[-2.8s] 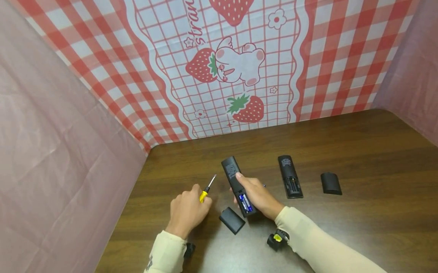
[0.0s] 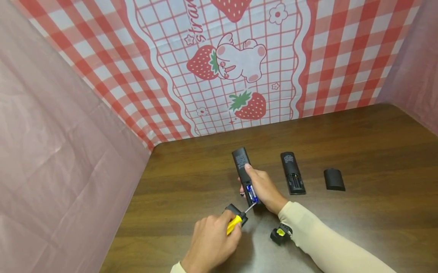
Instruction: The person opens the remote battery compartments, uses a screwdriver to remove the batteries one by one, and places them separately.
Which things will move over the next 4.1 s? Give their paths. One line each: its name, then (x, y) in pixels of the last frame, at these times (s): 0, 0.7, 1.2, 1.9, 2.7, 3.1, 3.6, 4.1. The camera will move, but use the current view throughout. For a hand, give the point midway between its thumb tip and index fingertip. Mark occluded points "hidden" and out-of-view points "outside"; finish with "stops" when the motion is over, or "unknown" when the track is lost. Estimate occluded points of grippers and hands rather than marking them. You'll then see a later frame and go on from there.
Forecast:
yellow-handled screwdriver: (237, 220) (240, 216) (240, 216) (241, 214) (242, 211) stops
left hand: (240, 223) (242, 220) (242, 221) (247, 212) (248, 211) stops

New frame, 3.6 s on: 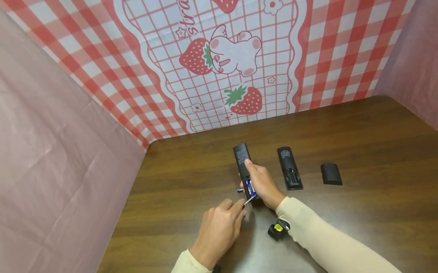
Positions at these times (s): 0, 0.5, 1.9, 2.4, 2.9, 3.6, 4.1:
left hand: (249, 206) (248, 207) (250, 204) (251, 204) (250, 204) (244, 196) (249, 204)

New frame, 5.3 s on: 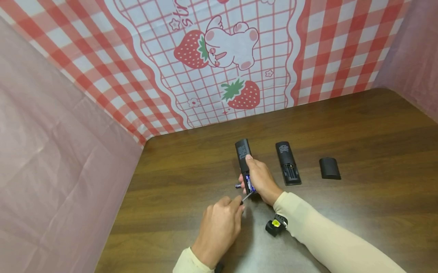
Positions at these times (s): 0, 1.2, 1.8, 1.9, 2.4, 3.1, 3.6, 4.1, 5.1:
yellow-handled screwdriver: (239, 203) (239, 203) (241, 203) (241, 203) (237, 200) (236, 199) (238, 203) (231, 189) (231, 188)
left hand: (247, 203) (247, 202) (248, 203) (248, 203) (245, 199) (244, 197) (245, 202) (238, 188) (237, 187)

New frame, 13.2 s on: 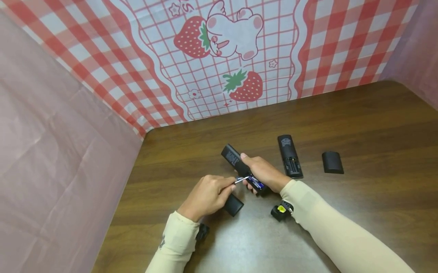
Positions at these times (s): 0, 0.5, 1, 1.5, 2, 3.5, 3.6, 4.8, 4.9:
black remote control: (244, 169) (244, 170) (244, 169) (244, 170) (243, 170) (247, 159) (247, 159) (245, 165) (245, 165)
left hand: (237, 189) (239, 187) (240, 183) (239, 186) (239, 185) (241, 177) (241, 176) (237, 179) (237, 179)
right hand: (243, 163) (243, 164) (243, 164) (242, 165) (243, 165) (246, 153) (246, 153) (246, 158) (246, 159)

